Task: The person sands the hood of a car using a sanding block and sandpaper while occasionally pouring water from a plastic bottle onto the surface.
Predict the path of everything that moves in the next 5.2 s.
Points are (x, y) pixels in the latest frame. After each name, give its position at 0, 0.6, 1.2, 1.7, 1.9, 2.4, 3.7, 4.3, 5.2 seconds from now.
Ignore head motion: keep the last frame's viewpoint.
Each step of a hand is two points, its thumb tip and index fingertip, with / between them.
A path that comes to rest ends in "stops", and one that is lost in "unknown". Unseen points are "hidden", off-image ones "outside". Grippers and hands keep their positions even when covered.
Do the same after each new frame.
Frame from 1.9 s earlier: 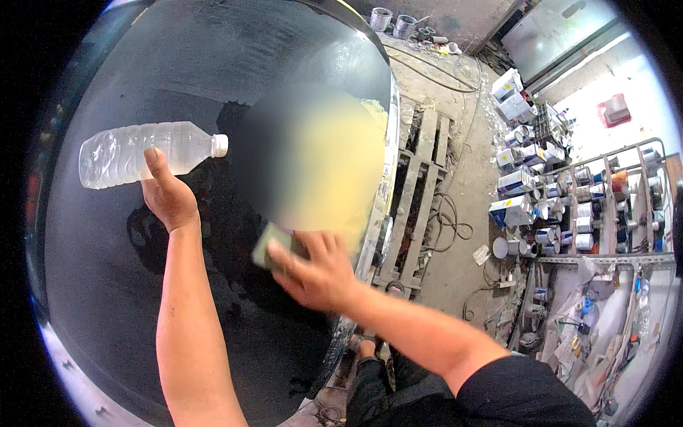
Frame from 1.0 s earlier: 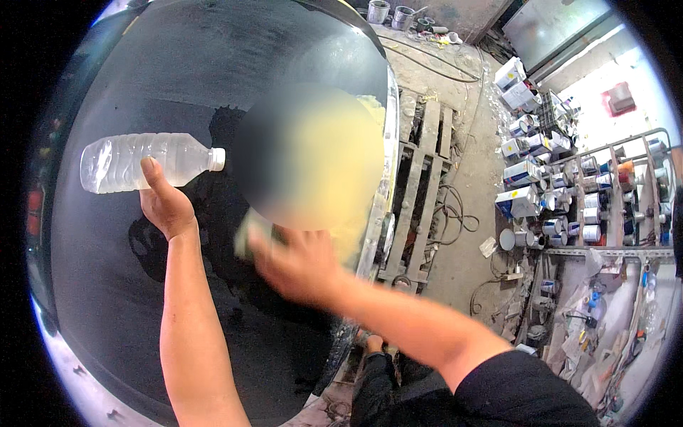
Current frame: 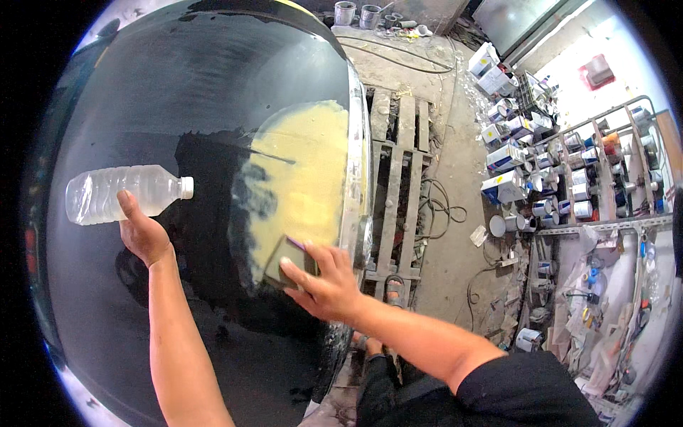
clear plastic water bottle: (126, 193) (132, 183) (132, 184) (125, 198) (121, 200) (224, 310) (372, 331) (385, 352) (385, 337)
sanding block with purple sandpaper: (292, 266) (330, 179) (349, 137) (354, 128) (386, 145) (392, 305) (408, 312) (411, 335) (416, 322)
left hand: (120, 191)/(130, 188) (126, 182)/(137, 183) (124, 184)/(130, 190) (118, 195)/(127, 199) (115, 202)/(124, 202) (227, 293)/(204, 275) (326, 238)/(311, 197) (238, 219)/(188, 200) (329, 185)/(313, 150)
right hand: (291, 274)/(282, 249) (319, 201)/(324, 174) (331, 169)/(338, 143) (345, 143)/(355, 121) (378, 138)/(388, 122) (408, 284)/(350, 292) (431, 295)/(374, 300) (438, 315)/(374, 310) (438, 309)/(385, 318)

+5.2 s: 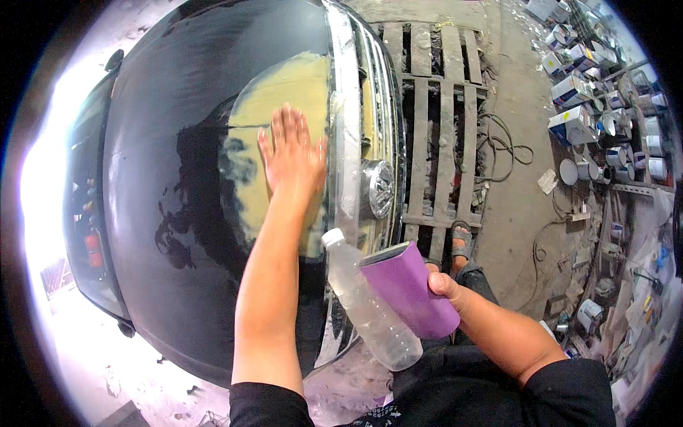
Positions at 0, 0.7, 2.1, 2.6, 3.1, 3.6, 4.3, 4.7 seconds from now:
clear plastic water bottle: (369, 303) (364, 309) (342, 284) (373, 243) (317, 211) (175, 224) stops
sanding block with purple sandpaper: (409, 290) (399, 294) (386, 269) (415, 218) (348, 176) (296, 163) (227, 139) (228, 131)
left hand: (321, 140)/(297, 111) (308, 262)/(274, 238) (276, 166)/(233, 141) (354, 238)/(342, 205) (316, 220)/(295, 196) (175, 228)/(170, 214) stops
right hand: (429, 280)/(384, 280) (408, 276)/(368, 286) (406, 250)/(363, 259) (428, 185)/(385, 225) (334, 155)/(308, 193) (312, 186)/(281, 155) (246, 162)/(221, 134) (244, 155)/(224, 128)

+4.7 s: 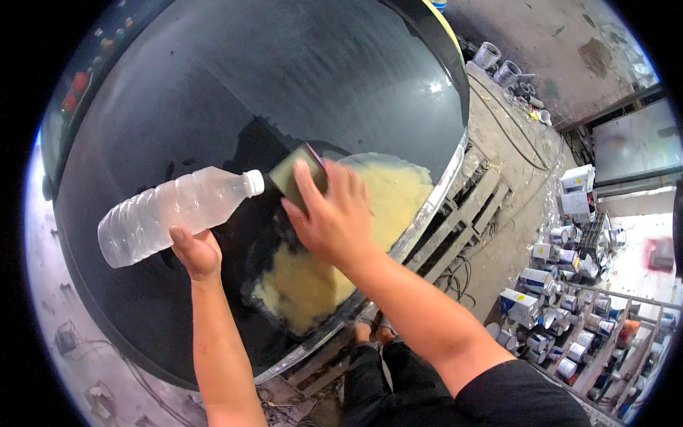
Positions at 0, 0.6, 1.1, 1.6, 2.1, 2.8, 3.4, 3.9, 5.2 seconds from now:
clear plastic water bottle: (176, 213) (168, 217) (170, 215) (183, 211) (187, 209) (187, 201) (183, 207) (187, 205) (195, 214)
sanding block with purple sandpaper: (302, 177) (319, 221) (368, 254) (379, 260) (370, 253) (429, 151) (377, 234) (382, 231) (402, 222)
left hand: (168, 231)/(172, 187) (159, 231)/(168, 191) (161, 230)/(169, 190) (183, 224)/(174, 187) (192, 218)/(182, 185) (196, 213)/(186, 180) (194, 220)/(182, 188) (192, 223)/(182, 188) (202, 229)/(190, 197)
right hand: (297, 214)/(304, 175) (316, 240)/(322, 204) (353, 264)/(359, 236) (364, 268)/(373, 240) (362, 263)/(375, 236) (403, 172)/(429, 149) (369, 235)/(396, 209) (369, 239)/(395, 213) (383, 232)/(403, 203)

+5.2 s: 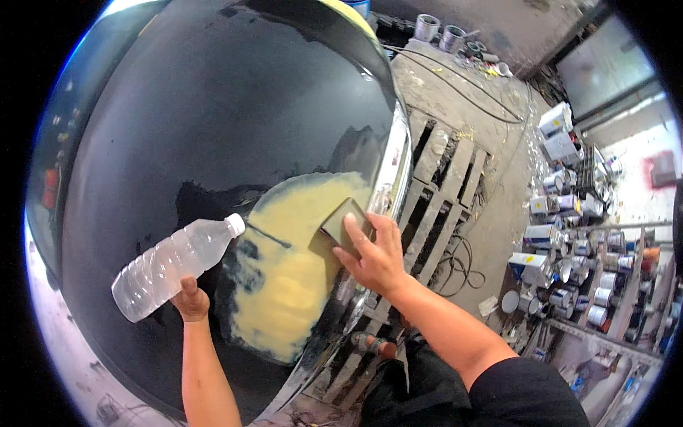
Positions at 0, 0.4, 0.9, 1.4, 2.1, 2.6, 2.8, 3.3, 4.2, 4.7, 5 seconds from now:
clear plastic water bottle: (176, 266) (174, 266) (170, 266) (169, 264) (164, 271) (163, 271) (162, 265) (160, 272) (165, 270) stops
sanding block with purple sandpaper: (349, 226) (340, 204) (323, 205) (284, 195) (300, 208) (302, 189) (236, 175) (281, 178) (314, 210) (333, 215) (309, 215)
left hand: (183, 277)/(170, 252) (183, 277)/(168, 246) (182, 275)/(170, 246) (181, 273)/(169, 248) (175, 272)/(167, 254) (175, 271)/(161, 250) (173, 271)/(162, 248) (171, 276)/(159, 253) (164, 283)/(158, 262) (162, 279)/(156, 258) (163, 278)/(159, 256)
right hand: (335, 240)/(343, 209) (327, 223)/(331, 192) (312, 224)/(309, 192) (285, 215)/(280, 184) (290, 224)/(284, 193) (292, 204)/(289, 171) (243, 195)/(237, 160) (275, 196)/(268, 162) (303, 229)/(295, 197) (326, 234)/(320, 202) (305, 234)/(299, 203)

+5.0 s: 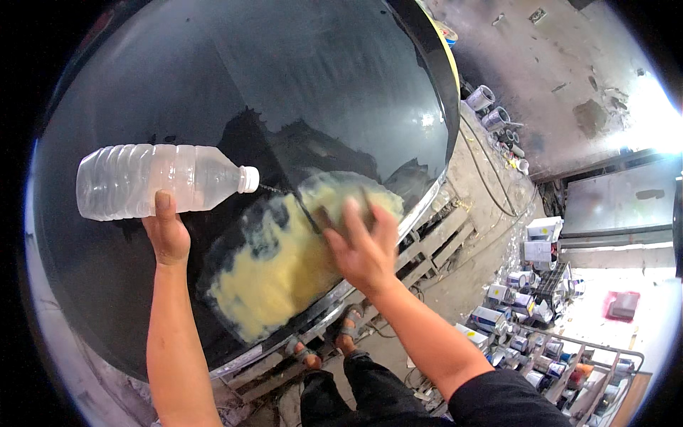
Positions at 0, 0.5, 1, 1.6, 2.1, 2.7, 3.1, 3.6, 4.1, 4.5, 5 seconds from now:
clear plastic water bottle: (163, 180) (164, 181) (164, 182) (163, 179) (160, 183) (161, 186) (154, 185) (156, 181) (154, 176) (156, 172) (158, 165)
sanding block with purple sandpaper: (348, 215) (368, 248) (356, 216) (316, 139) (311, 127) (391, 167) (386, 155) (414, 146) (422, 141) (428, 140) (417, 156)
left hand: (157, 194)/(160, 166) (154, 197)/(156, 169) (160, 198)/(156, 166) (157, 192)/(155, 159) (150, 199)/(153, 166) (151, 197)/(154, 167) (147, 194)/(149, 166) (140, 189)/(151, 162) (141, 185)/(150, 159) (144, 181)/(153, 156) (150, 168)/(163, 157)
right hand: (332, 230)/(348, 200) (348, 257)/(364, 229) (335, 231)/(351, 197) (307, 166)/(327, 128) (306, 150)/(325, 118) (380, 167)/(390, 150) (367, 162)/(376, 145) (436, 153)/(421, 132) (401, 159)/(420, 139) (400, 161)/(417, 142) (399, 175)/(418, 156)

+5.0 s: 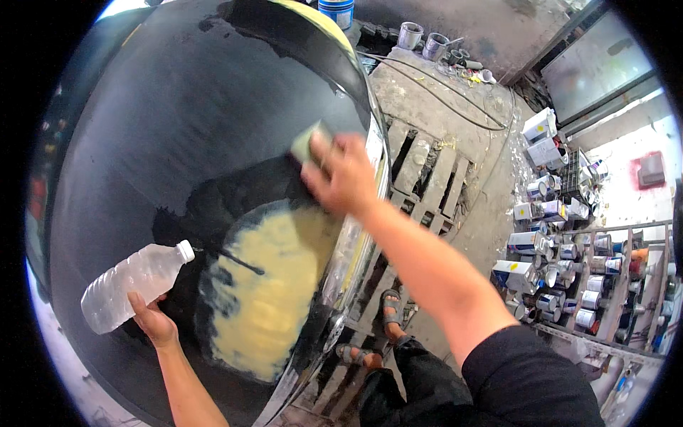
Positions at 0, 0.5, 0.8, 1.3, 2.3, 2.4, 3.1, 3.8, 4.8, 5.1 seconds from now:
clear plastic water bottle: (136, 284) (124, 257) (125, 251) (128, 255) (130, 256) (135, 254) stops
sanding block with purple sandpaper: (315, 148) (300, 257) (337, 139) (330, 181) (274, 194) (303, 190) (223, 197) (306, 202) (319, 225) (292, 215)
left hand: (130, 291)/(137, 275) (117, 257)/(128, 244) (118, 256)/(126, 241) (117, 259)/(127, 246) (129, 259)/(134, 242) (129, 260)/(133, 243) (135, 256)/(135, 236) (122, 265)/(132, 246) (125, 258)/(130, 240) (126, 257)/(131, 241)
right hand: (309, 177)/(316, 148) (304, 260)/(298, 229) (322, 180)/(330, 147) (321, 215)/(325, 179) (280, 221)/(278, 181) (297, 217)/(297, 178) (227, 221)/(216, 184) (305, 227)/(296, 192) (316, 250)/(310, 216) (294, 239)/(286, 207)

